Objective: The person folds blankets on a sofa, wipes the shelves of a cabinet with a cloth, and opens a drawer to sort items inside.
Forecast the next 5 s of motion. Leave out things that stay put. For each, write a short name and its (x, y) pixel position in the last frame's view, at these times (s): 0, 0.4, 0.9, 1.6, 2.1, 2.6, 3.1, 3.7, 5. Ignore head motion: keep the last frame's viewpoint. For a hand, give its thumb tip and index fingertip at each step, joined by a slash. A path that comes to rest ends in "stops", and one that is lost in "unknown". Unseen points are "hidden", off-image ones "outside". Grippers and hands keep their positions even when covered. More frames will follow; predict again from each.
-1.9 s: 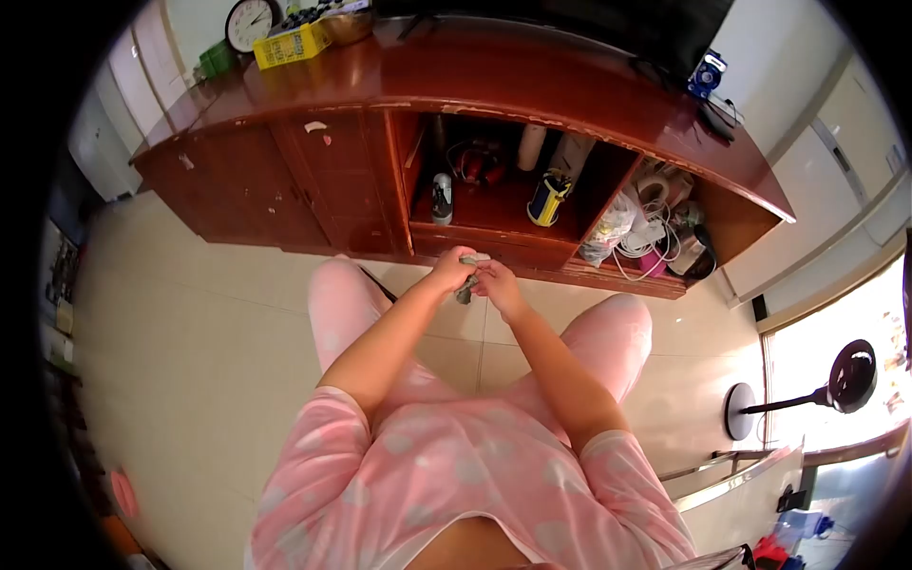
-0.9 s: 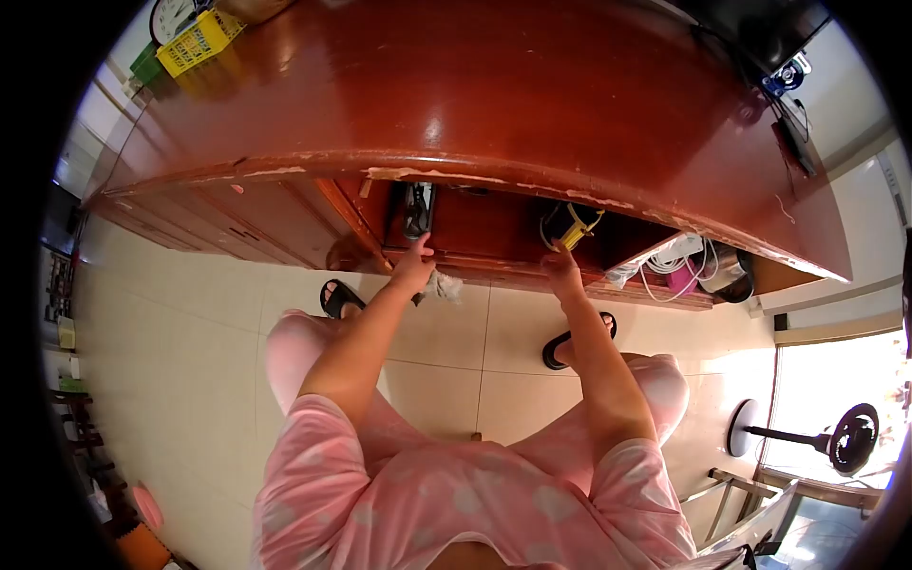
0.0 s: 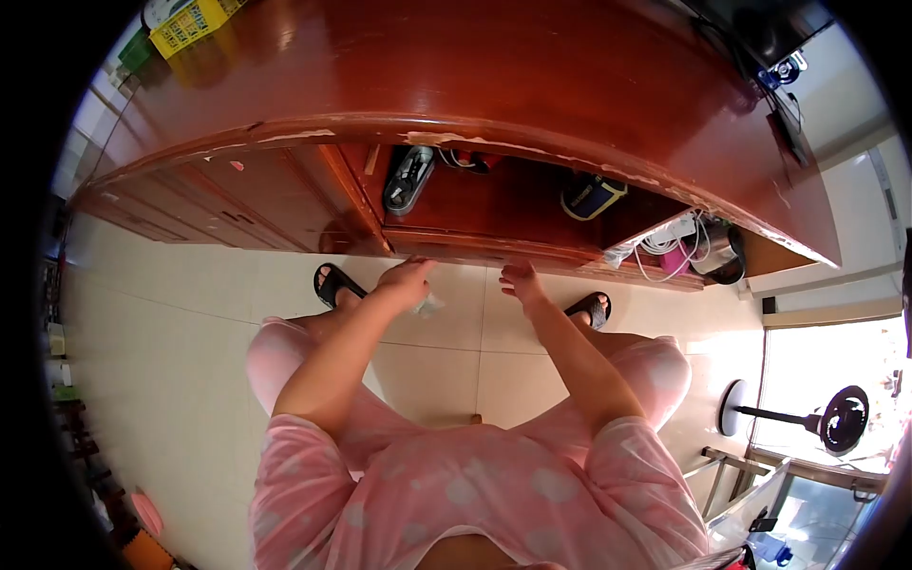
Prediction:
grey-green cleaning cloth: (426, 301) (420, 297) (467, 255) (449, 212) (543, 199) (451, 192) (422, 224) (573, 238) (446, 222)
left hand: (423, 285)/(433, 263) (414, 290)/(426, 273) (451, 247)/(457, 238) (447, 283)/(443, 266) (436, 288)/(430, 270) (431, 284)/(425, 268) (428, 299)/(421, 284) (440, 306)/(433, 290) (421, 300)/(415, 283)
right hand: (503, 271)/(508, 261) (494, 252)/(489, 251) (469, 261)/(475, 241) (450, 231)/(450, 212) (545, 198)/(548, 190) (453, 208)/(447, 190) (425, 235)/(414, 225) (572, 248)/(573, 241) (447, 238)/(442, 225)

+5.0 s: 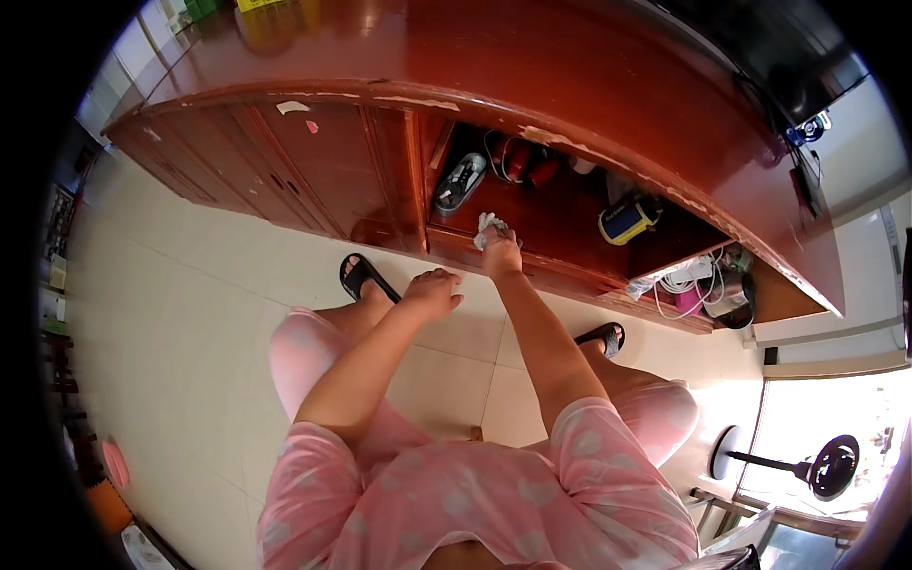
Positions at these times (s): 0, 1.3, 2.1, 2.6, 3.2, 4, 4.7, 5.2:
grey-green cleaning cloth: (492, 229) (445, 200) (542, 222) (613, 269) (445, 217) (623, 277) (509, 286) (514, 282)
black and grey handheld appliance: (460, 182) (456, 165) stops
left hand: (458, 299)/(454, 282) (454, 293)/(452, 275) (474, 294)/(472, 276) (479, 302)/(475, 285) (448, 296)/(446, 279) (499, 308)/(494, 292) (480, 301)/(474, 287) (479, 304)/(475, 289)
right hand: (490, 245)/(487, 232) (439, 213)/(442, 195) (535, 242)/(537, 225) (601, 279)/(608, 269) (441, 241)/(436, 228) (613, 291)/(614, 281) (526, 274)/(521, 270) (532, 265)/(521, 266)

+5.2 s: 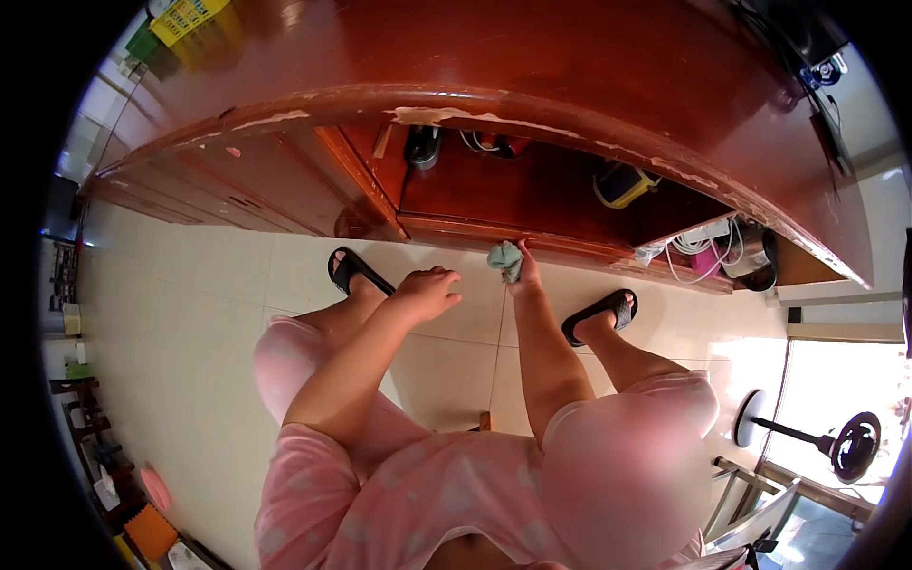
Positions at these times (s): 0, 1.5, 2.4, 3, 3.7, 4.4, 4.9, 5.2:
grey-green cleaning cloth: (504, 261) (537, 257) (525, 342) (521, 349) (520, 347) (596, 332) (627, 232) (626, 233)
wooden drawer: (510, 247) (508, 261) (504, 299) stops
left hand: (458, 298)/(453, 279) (457, 274)/(460, 255) (444, 368)/(448, 349) (444, 376)/(452, 353) (446, 375)/(448, 355) (486, 350)/(484, 339) (485, 337)/(481, 328) (494, 329)/(491, 320)
right hand: (522, 240)/(510, 243) (546, 276)/(546, 267) (535, 369)/(531, 355) (530, 377)/(522, 359) (521, 379)/(523, 362) (617, 327)/(612, 323) (633, 237)/(639, 239) (619, 242)/(625, 237)

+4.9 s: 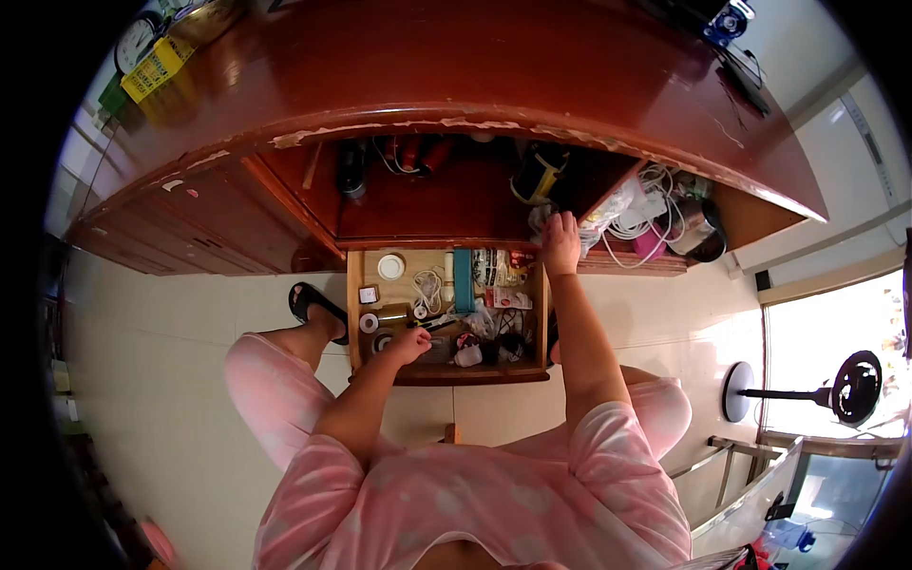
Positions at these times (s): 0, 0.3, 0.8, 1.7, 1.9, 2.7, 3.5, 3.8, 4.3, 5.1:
long teal plastic tray: (463, 279) (463, 279) (463, 279) (444, 279) (428, 288) (365, 249) (362, 174) (367, 164) stops
left hand: (430, 346)/(427, 339) (437, 336)/(434, 329) (437, 342)/(435, 336) (442, 307)/(440, 308) (428, 324)/(435, 327) (362, 326)/(352, 291) (367, 241)/(347, 215) (370, 238)/(355, 213) (357, 293)/(357, 270) (384, 292)/(386, 281)
right hand: (546, 224)/(553, 225) (540, 234)/(546, 229) (493, 292)/(492, 285) (449, 310)/(458, 308) (433, 333)/(442, 330) (367, 323)/(373, 300) (358, 178)/(363, 177) (366, 196)/(369, 202) (441, 286)/(442, 278) (443, 292)/(442, 276)

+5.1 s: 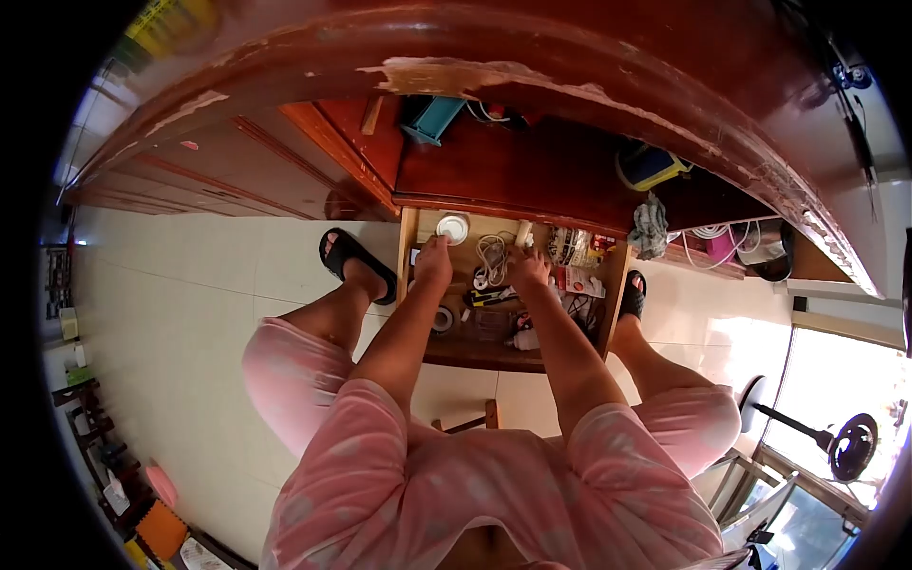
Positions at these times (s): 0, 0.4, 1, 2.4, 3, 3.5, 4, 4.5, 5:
round white lid: (452, 228) (456, 244) (417, 192) (415, 163) stops
cream-colored slim roll: (523, 238) (522, 254) (458, 206) (443, 168) stops
printed plastic bag of pale sticks: (570, 248) (570, 248) (570, 248) (570, 248) (568, 248) (526, 259) (506, 303) (525, 274) (498, 199)
red and yellow battery pack: (601, 245) (601, 245) (601, 245) (601, 245) (600, 250) (572, 259) (555, 298) (599, 270) (570, 238)
left hand: (444, 257)/(447, 244) (450, 264)/(444, 255) (418, 218)/(408, 211) (529, 269)/(520, 252) (562, 270)/(553, 255) (528, 291)/(526, 286) (482, 305)/(483, 299) (483, 304)/(499, 265) (460, 230)/(467, 234)
right hand: (511, 264)/(512, 245) (510, 281)/(512, 261) (450, 238)/(460, 210) (581, 271)/(591, 249) (575, 281)/(589, 256) (562, 310)/(568, 289) (571, 331)/(569, 317) (625, 317)/(626, 309) (565, 281)/(569, 261)

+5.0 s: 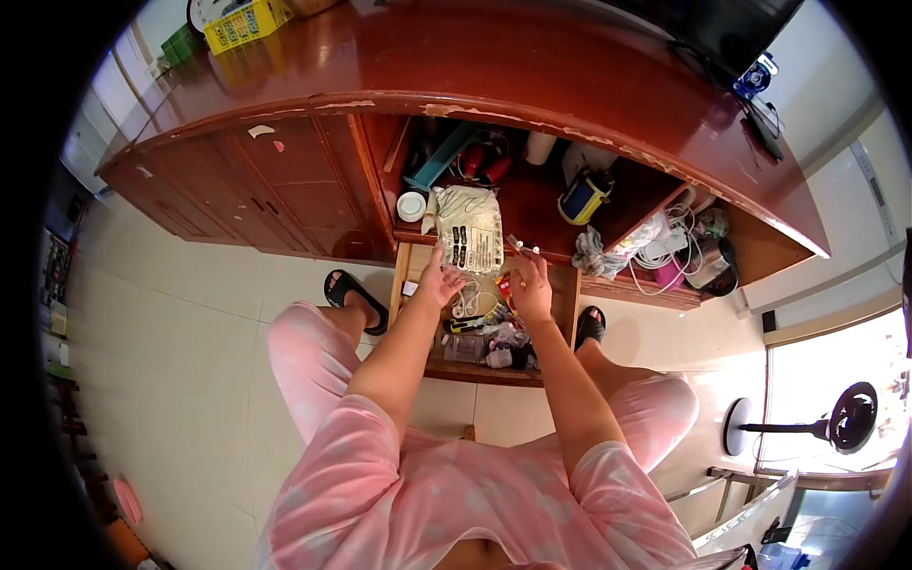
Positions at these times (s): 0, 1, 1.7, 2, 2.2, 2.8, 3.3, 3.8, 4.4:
red and yellow battery pack: (519, 248) (457, 206) stops
red and yellow battery pack: (507, 289) (507, 289) (525, 287) (520, 286) (522, 286) (488, 288) (483, 311) (466, 301) (465, 222)
red and yellow battery pack: hidden hidden (530, 319) (528, 319) (527, 321) (535, 305) (540, 298) (482, 288) (477, 212)
left hand: (441, 247)/(447, 257) (437, 256)/(449, 265) (515, 297)/(511, 292) (523, 298)/(522, 295) (520, 294)/(523, 294) (475, 299)/(478, 295) (467, 321)/(466, 317) (453, 311)/(446, 303) (458, 261)/(447, 235)
right hand: (515, 273)/(516, 257) (476, 292)/(475, 273) (548, 317)/(555, 308) (542, 319)/(541, 314) (529, 333)/(529, 321) (547, 318)/(546, 313) (559, 308)/(551, 308) (498, 300)/(500, 296) (481, 231)/(489, 232)

